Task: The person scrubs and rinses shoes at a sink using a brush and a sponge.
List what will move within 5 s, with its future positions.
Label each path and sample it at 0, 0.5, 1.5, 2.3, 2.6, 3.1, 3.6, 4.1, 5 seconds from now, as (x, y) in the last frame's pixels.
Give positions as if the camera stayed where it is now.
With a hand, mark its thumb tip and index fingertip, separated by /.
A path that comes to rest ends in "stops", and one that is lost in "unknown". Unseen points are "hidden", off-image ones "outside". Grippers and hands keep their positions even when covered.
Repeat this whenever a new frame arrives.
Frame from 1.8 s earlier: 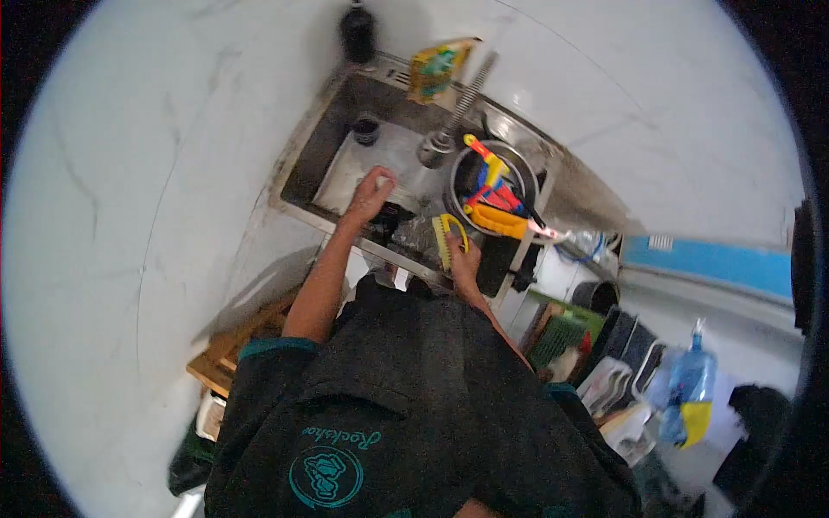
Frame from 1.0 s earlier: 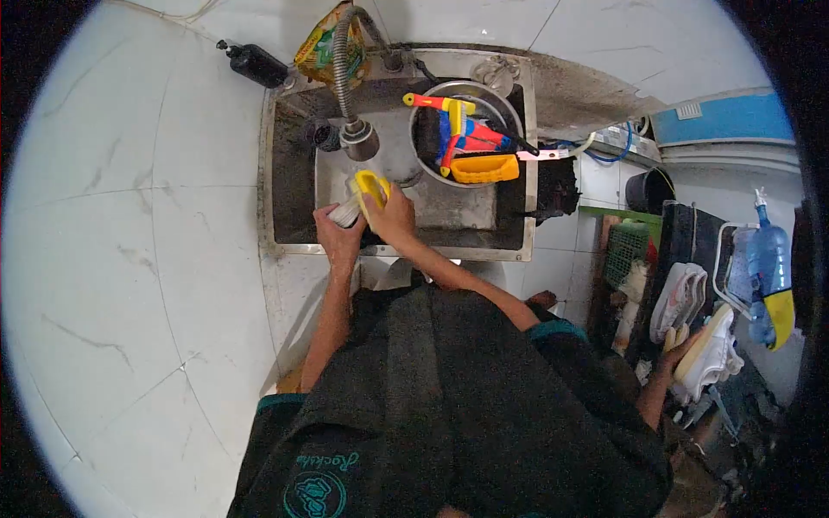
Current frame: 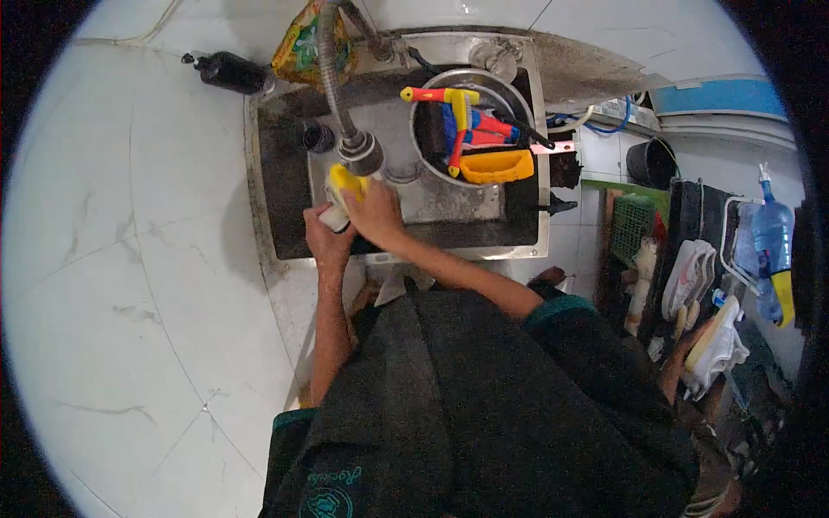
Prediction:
yellow scrub brush: (346, 185) (353, 200) (443, 202) (425, 193) (422, 200) (415, 202) (433, 201) (429, 194) (418, 210)
black sneaker with white sole: (337, 215) (340, 224) (395, 193) (389, 198) (389, 200) (384, 205) (390, 203) (396, 208) (385, 214)
left hand: (357, 218)/(326, 208) (361, 224)/(333, 209) (396, 185)/(382, 169) (401, 209)/(379, 174) (409, 219)/(396, 164) (402, 227)/(390, 161) (412, 217)/(378, 179) (416, 215)/(392, 191) (400, 216)/(377, 197)
right hand: (341, 199)/(360, 185) (352, 212)/(368, 197) (441, 195)/(453, 193) (417, 199)/(434, 178) (417, 211)/(425, 189) (408, 210)/(416, 186) (424, 212)/(436, 195) (418, 205)/(437, 191) (413, 219)/(431, 199)

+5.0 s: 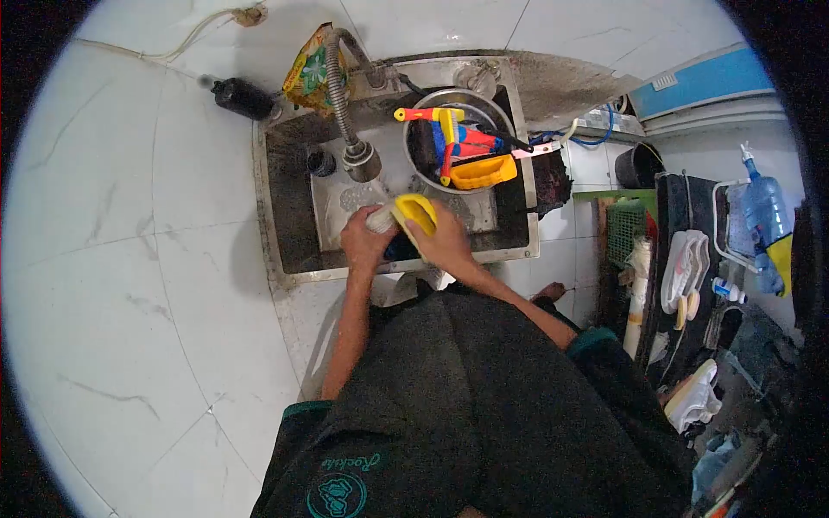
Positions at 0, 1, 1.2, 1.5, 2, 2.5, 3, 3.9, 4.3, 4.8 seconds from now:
yellow scrub brush: (414, 215) (452, 227) (454, 225) (453, 223) (447, 220) (441, 217) (384, 231) (346, 241) (312, 216) (316, 231)
black sneaker with white sole: (385, 224) (381, 222) (360, 224) (319, 226) (276, 211) (287, 199) (309, 193) (302, 190) (284, 192) (294, 200)
left hand: (399, 224)/(377, 208) (347, 214)/(342, 205) (333, 226)/(324, 212) (310, 248)/(290, 231) (232, 274)/(243, 239) (258, 262)/(274, 233) (282, 251)/(306, 226) (276, 250)/(293, 223) (274, 249)/(289, 218) (286, 257)/(303, 227)
right hand: (410, 223)/(425, 206) (451, 226)/(467, 215) (452, 226)/(466, 214) (450, 224)/(464, 209) (442, 226)/(454, 207) (435, 229)/(443, 206) (378, 253)/(384, 212) (316, 241)/(324, 237) (300, 235)/(300, 206) (312, 245)/(306, 218)

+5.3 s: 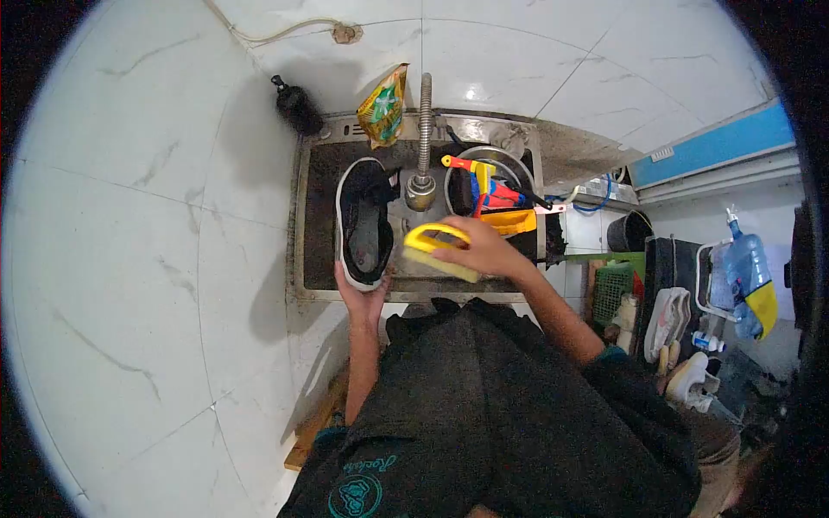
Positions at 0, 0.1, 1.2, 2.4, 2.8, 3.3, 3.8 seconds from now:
yellow scrub brush: (438, 247) (471, 241) (494, 176) (502, 184) stops
black sneaker with white sole: (364, 223) (368, 227) (405, 211) (388, 223) (388, 226) (390, 220) (379, 215)
gray insole: (367, 243) (369, 244) (403, 226) hidden hidden hidden (417, 236)
left hand: (335, 264)/(360, 249) (342, 264)/(368, 250) (377, 233)/(405, 225) (371, 251)/(377, 244) (379, 250)/(380, 245) (368, 247)/(380, 243) (360, 244)/(373, 235)
right hand: (435, 256)/(437, 231) (470, 245)/(476, 224) (505, 189)/(507, 167) (403, 234)/(405, 220) (406, 230)/(408, 222) (398, 229)/(407, 221) (409, 227)/(419, 219)

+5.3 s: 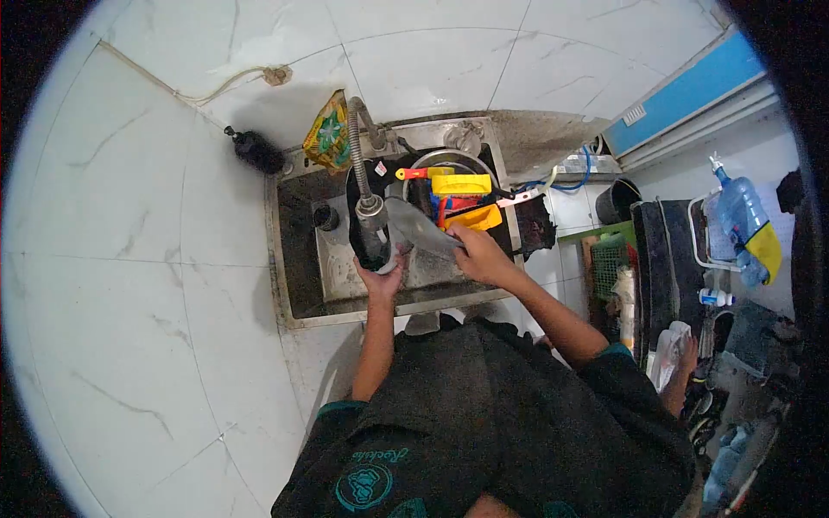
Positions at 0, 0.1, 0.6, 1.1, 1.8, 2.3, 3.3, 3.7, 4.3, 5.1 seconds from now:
black sneaker with white sole: (372, 225) (370, 224) (335, 252) (316, 262) (286, 256) (287, 250) (283, 250) (280, 254) (275, 257) (270, 264)
gray insole: (422, 231) (424, 222) (408, 210) (408, 237) (395, 236) (392, 252) (395, 239) (398, 245) (344, 251) (319, 280)
left hand: (355, 251)/(380, 234) (353, 251)/(381, 238) (320, 273)/(313, 269) (311, 294)/(295, 285) (277, 300)/(263, 292) (276, 293)/(265, 286) (266, 294)/(276, 289) (268, 298)/(273, 295) (265, 306)/(270, 298) (268, 317)/(267, 310)
right hand: (455, 252)/(450, 234) (452, 250)/(451, 232) (429, 237)/(430, 221) (397, 242)/(405, 240) (389, 245)/(395, 229) (381, 250)/(393, 243) (385, 238)/(400, 233) (391, 247)/(401, 236) (331, 257)/(355, 253) (324, 286)/(333, 274)

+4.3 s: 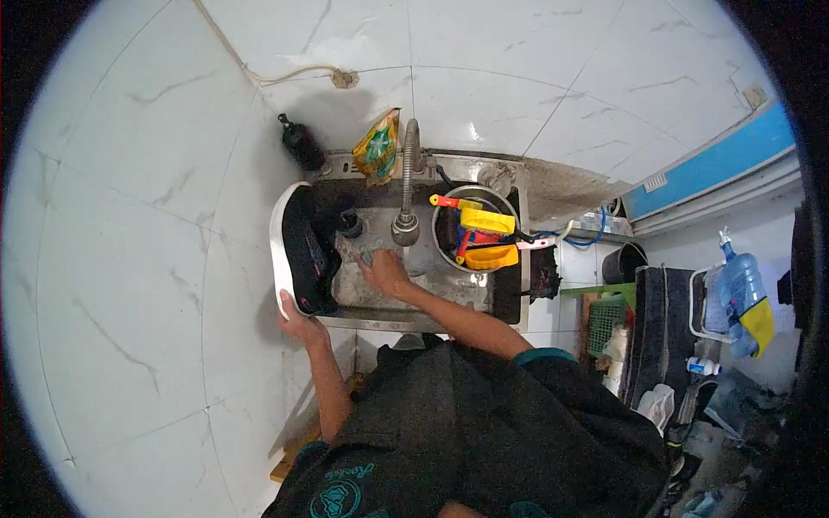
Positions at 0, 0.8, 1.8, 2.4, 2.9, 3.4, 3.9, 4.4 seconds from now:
black sneaker with white sole: (303, 249) (297, 255) hidden (341, 263) (325, 291) (319, 301) (306, 245) (311, 217)
gray insole: (367, 259) (339, 281) hidden (709, 141) (415, 274) (414, 269) (428, 262) (406, 216)
right hand: (354, 262)/(376, 264) (342, 287)/(352, 278) unknown

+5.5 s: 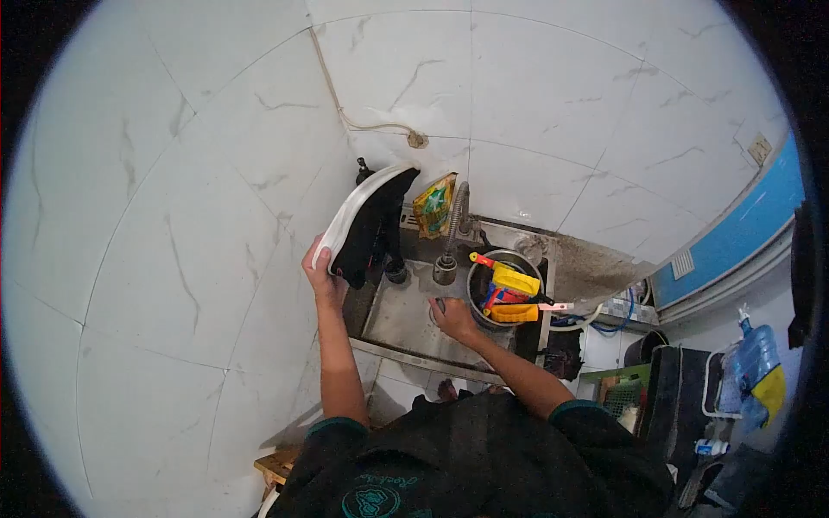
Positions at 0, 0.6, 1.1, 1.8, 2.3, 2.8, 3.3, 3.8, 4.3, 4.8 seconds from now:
black sneaker with white sole: (365, 223) (354, 242) (385, 278) (634, 255) (700, 410) (699, 419) stops
gray insole: (438, 308) (457, 313) (467, 315) (636, 350) (684, 440) (697, 443) (713, 398) (717, 382) (707, 384) (709, 385)
left hand: (325, 250)/(331, 234) (307, 272)/(306, 264) (351, 286)/(343, 276) (585, 248)/(573, 242) (697, 377)/(684, 384) (704, 375)/(699, 372) (720, 377)/(719, 373) (721, 366)/(724, 360) (704, 369)/(707, 359) (678, 360)/(680, 350)
right hand: (428, 303)/(442, 309) (441, 315)/(452, 319) (451, 324)/(467, 309) (628, 343)/(618, 335) (684, 437)/(679, 436) (692, 443)/(690, 438) (697, 413)/(698, 410) (700, 401)/(703, 399) (700, 396)/(704, 395) (702, 394)/(702, 395)

